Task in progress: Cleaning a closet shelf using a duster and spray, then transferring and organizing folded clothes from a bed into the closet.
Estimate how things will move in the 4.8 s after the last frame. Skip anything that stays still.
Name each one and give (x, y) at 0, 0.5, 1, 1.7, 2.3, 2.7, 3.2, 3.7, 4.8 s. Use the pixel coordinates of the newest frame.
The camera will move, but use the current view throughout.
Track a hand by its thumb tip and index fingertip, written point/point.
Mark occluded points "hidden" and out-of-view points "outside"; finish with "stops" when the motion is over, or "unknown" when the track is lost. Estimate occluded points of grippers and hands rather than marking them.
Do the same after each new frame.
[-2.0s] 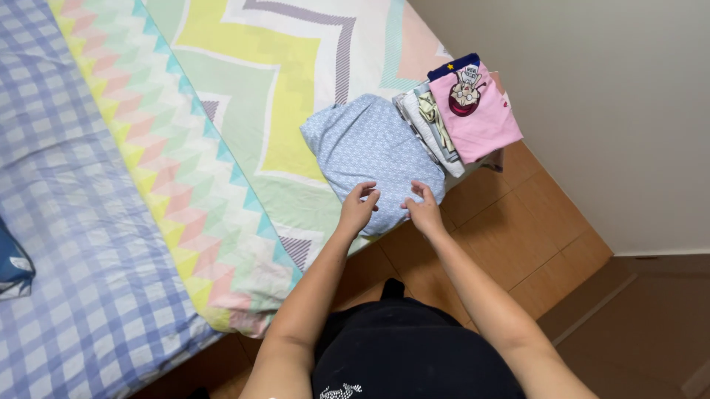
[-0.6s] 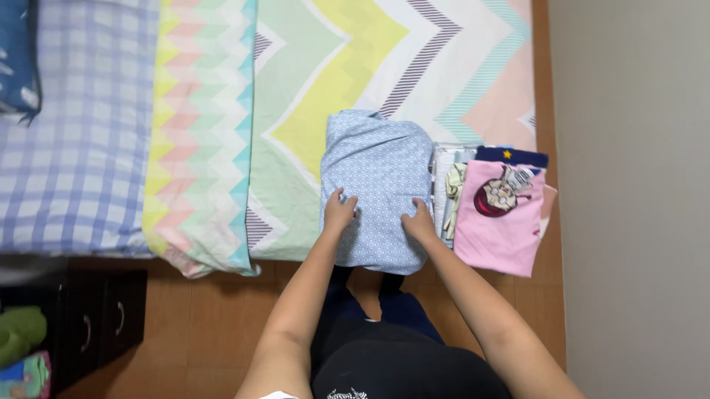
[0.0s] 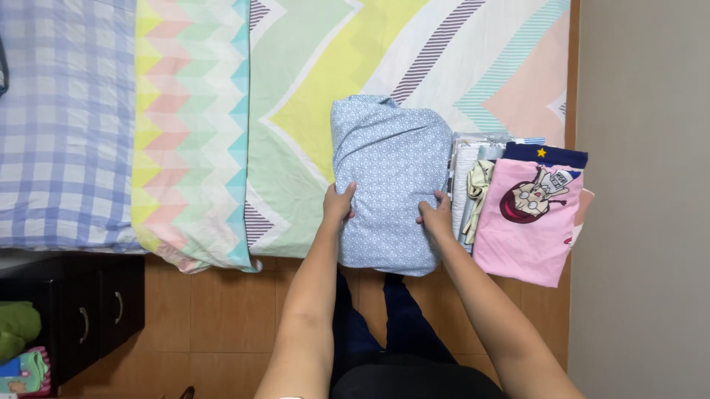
light blue patterned folded sheet: (389, 185) (352, 182) (351, 186) (336, 183) (340, 179) (340, 208) (176, 284) outside outside
left hand: (355, 182)/(343, 183) (300, 185)/(291, 186) (307, 188)/(306, 180) (299, 182)/(285, 170) (310, 179)/(285, 167) (305, 214)/(293, 204) (138, 351)/(127, 323) outside outside
right hand: (420, 205)/(435, 193) (373, 204)/(388, 190) (362, 184)/(382, 173) (345, 202)/(356, 173) (345, 200)/(377, 166) (359, 221)/(368, 187) (202, 301)/(185, 258) outside outside

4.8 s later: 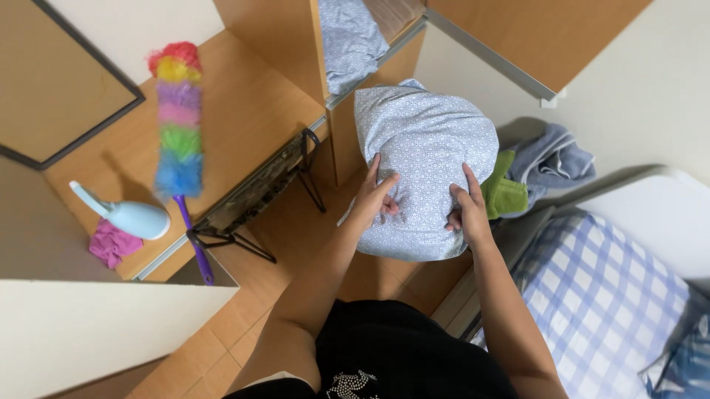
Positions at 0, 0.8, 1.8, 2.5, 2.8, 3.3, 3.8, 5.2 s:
light blue patterned folded sheet: (422, 168) (410, 104) (397, 11) outside outside outside outside hidden
left hand: (397, 175)/(375, 157) (386, 102)/(366, 93) (399, 9)/(365, 12) outside (366, 16)/(356, 12) (399, 28)/(401, 25) (442, 71)/(447, 68) outside
right hand: (454, 189)/(463, 166) (443, 112)/(450, 94) outside outside (379, 23)/outside (399, 37)/(393, 32) (456, 85)/(468, 70) outside

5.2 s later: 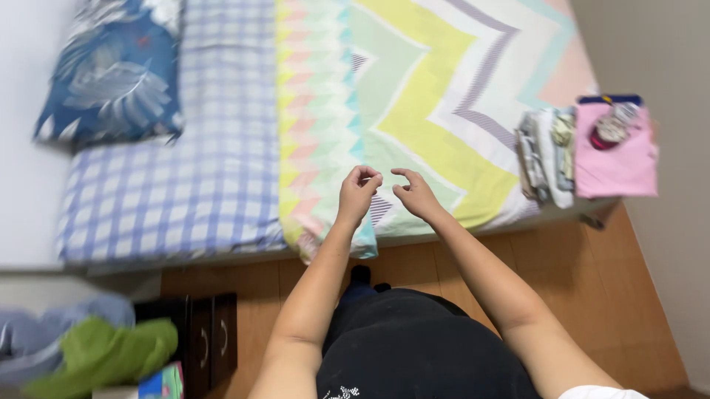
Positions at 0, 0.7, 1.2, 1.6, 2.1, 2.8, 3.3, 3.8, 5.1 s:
pink cartoon-print folded cloth: (616, 150) (616, 150) (616, 150) (616, 150) (616, 150) (590, 154) (538, 164) (478, 176) (432, 192)
peach-and-white cloth with navy-edged folded cloth: (610, 100) (610, 100) (610, 100) (610, 100) (610, 100) (610, 100) (610, 100) (610, 100) (630, 137)
left hand: (379, 177)/(376, 177) (499, 172)/(497, 168) (616, 195)/(613, 194) (627, 168)/(624, 161) (636, 129)/(632, 127) (628, 152)/(604, 143) (595, 142)/(587, 145) (512, 155)/(507, 159) (629, 148)/(603, 139)
right hand: (393, 187)/(392, 170) (497, 206)/(500, 194) (613, 217)/(609, 208) (664, 192)/(659, 183) (664, 150)/(659, 140) (647, 137)/(637, 139) (597, 142)/(592, 145) (546, 159)/(542, 146) (655, 140)/(647, 138)

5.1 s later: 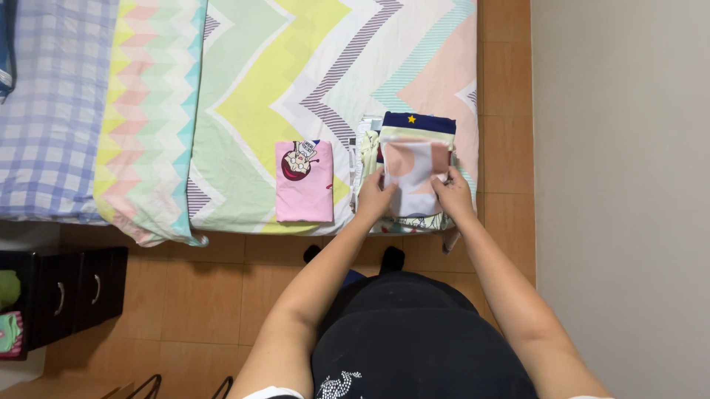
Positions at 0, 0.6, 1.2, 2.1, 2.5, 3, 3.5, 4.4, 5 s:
peach-and-white cloth with navy-edged folded cloth: (415, 168) (416, 169) (389, 146) (308, 174) (305, 136) stops
cream, maroon and navy striped folded cloth: (369, 153) (369, 153) (369, 153) (369, 153) (392, 174) (351, 173) (305, 177) (304, 170) (304, 170)
pale blue-gray folded cloth bundle: hidden hidden hidden (407, 131) (407, 131) (407, 131) (407, 131) (411, 169) (406, 171)
left hand: (396, 184)/(385, 166) (393, 185)/(379, 169) (352, 174)/(352, 163) (289, 200)/(292, 191) (361, 186)/(355, 167) (322, 179)/(323, 175) (293, 186)/(293, 178) (384, 179)/(380, 177) (382, 186)/(366, 175)
right hand: (429, 179)/(430, 173) (430, 188)/(451, 173) (385, 169)/(399, 150) (333, 192)/(339, 179) (425, 174)/(450, 168) (356, 177)/(361, 166) (364, 190)/(383, 170) (424, 184)/(433, 185) (422, 190)/(433, 180)

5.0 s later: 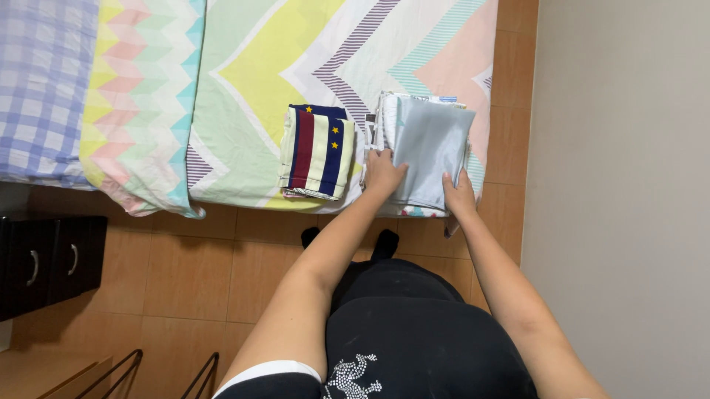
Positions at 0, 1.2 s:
pale blue-gray folded cloth bundle: (428, 152) (329, 136)
left hand: (407, 166)/(389, 153) (289, 141)/(295, 126)
right hand: (445, 172)/(455, 162) (350, 154)/(330, 150)

